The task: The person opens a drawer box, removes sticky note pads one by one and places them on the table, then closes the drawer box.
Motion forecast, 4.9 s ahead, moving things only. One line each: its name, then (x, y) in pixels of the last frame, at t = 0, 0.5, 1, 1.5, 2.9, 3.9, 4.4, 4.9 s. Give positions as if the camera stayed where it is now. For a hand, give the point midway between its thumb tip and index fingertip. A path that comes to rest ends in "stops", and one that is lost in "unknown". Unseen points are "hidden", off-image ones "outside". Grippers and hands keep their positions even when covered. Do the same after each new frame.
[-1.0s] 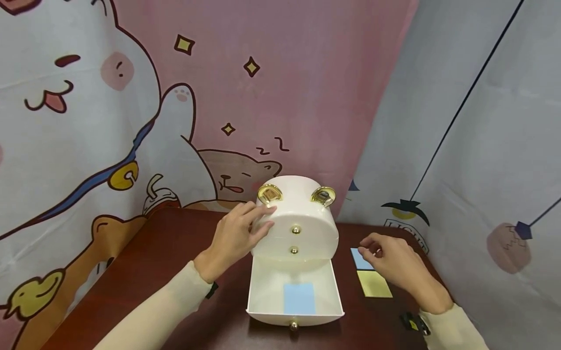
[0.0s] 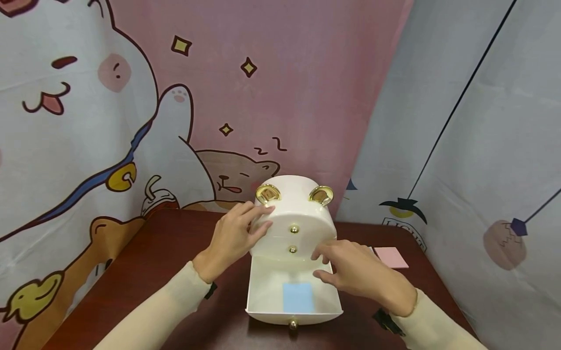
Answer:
right hand: (320, 269) (305, 277) (297, 287) (294, 296) (298, 307) stops

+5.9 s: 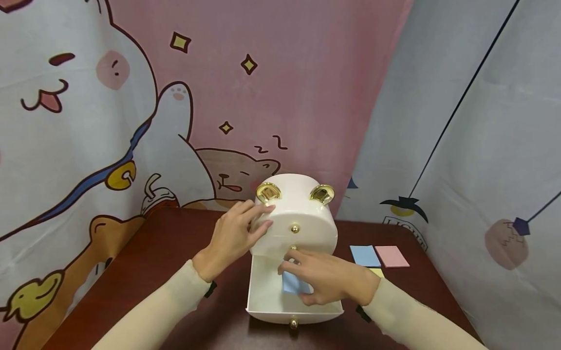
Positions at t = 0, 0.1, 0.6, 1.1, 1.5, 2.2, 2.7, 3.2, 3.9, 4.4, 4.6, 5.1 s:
blue sticky note pad: (296, 278) (297, 278) (304, 276) (312, 274) (317, 273) (327, 270) (336, 269) (348, 270) (363, 266) (376, 265) (380, 266) (390, 269)
right hand: (295, 287) (296, 286) (303, 283) (311, 281) (315, 280) (327, 275) (336, 273) (347, 273) (361, 267) (373, 265) (377, 267) (389, 270)

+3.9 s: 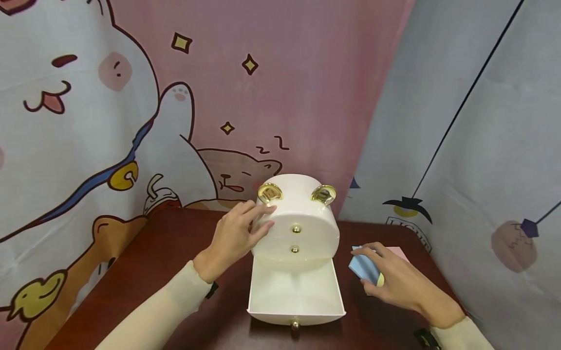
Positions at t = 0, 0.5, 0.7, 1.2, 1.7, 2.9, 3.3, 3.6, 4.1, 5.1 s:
blue sticky note pad: (365, 267) (378, 267) (381, 268) (392, 270) (400, 272) (405, 279) (405, 282) stops
right hand: (363, 269) (375, 267) (380, 268) (391, 272) (401, 271) (409, 279) (407, 279) (407, 278) (407, 276) (395, 264)

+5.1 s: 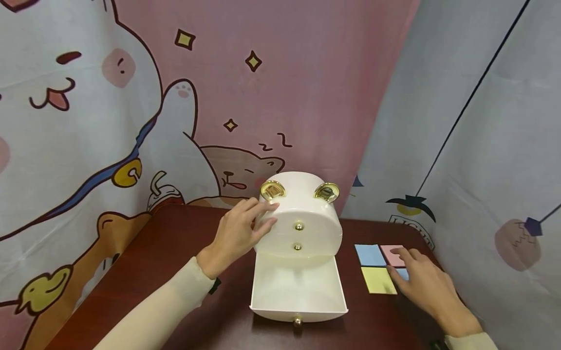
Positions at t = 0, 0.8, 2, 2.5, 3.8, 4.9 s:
white drawer with gold knob: (298, 289) (298, 289) (298, 289) (298, 289) (299, 280) (297, 266)
right hand: (397, 262) (374, 264) (321, 306) (307, 321) (304, 318) (300, 288)

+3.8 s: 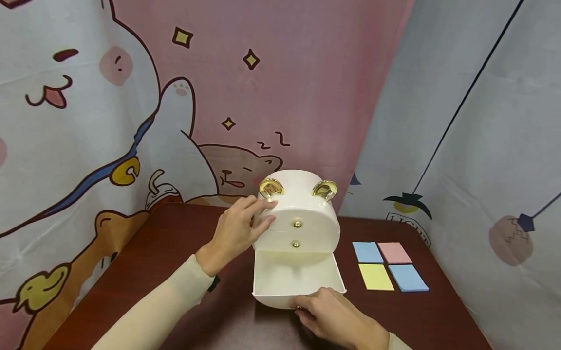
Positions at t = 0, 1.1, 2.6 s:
white drawer with gold knob: (297, 277) (295, 263) (294, 256)
right hand: (302, 314) (299, 285) (296, 265)

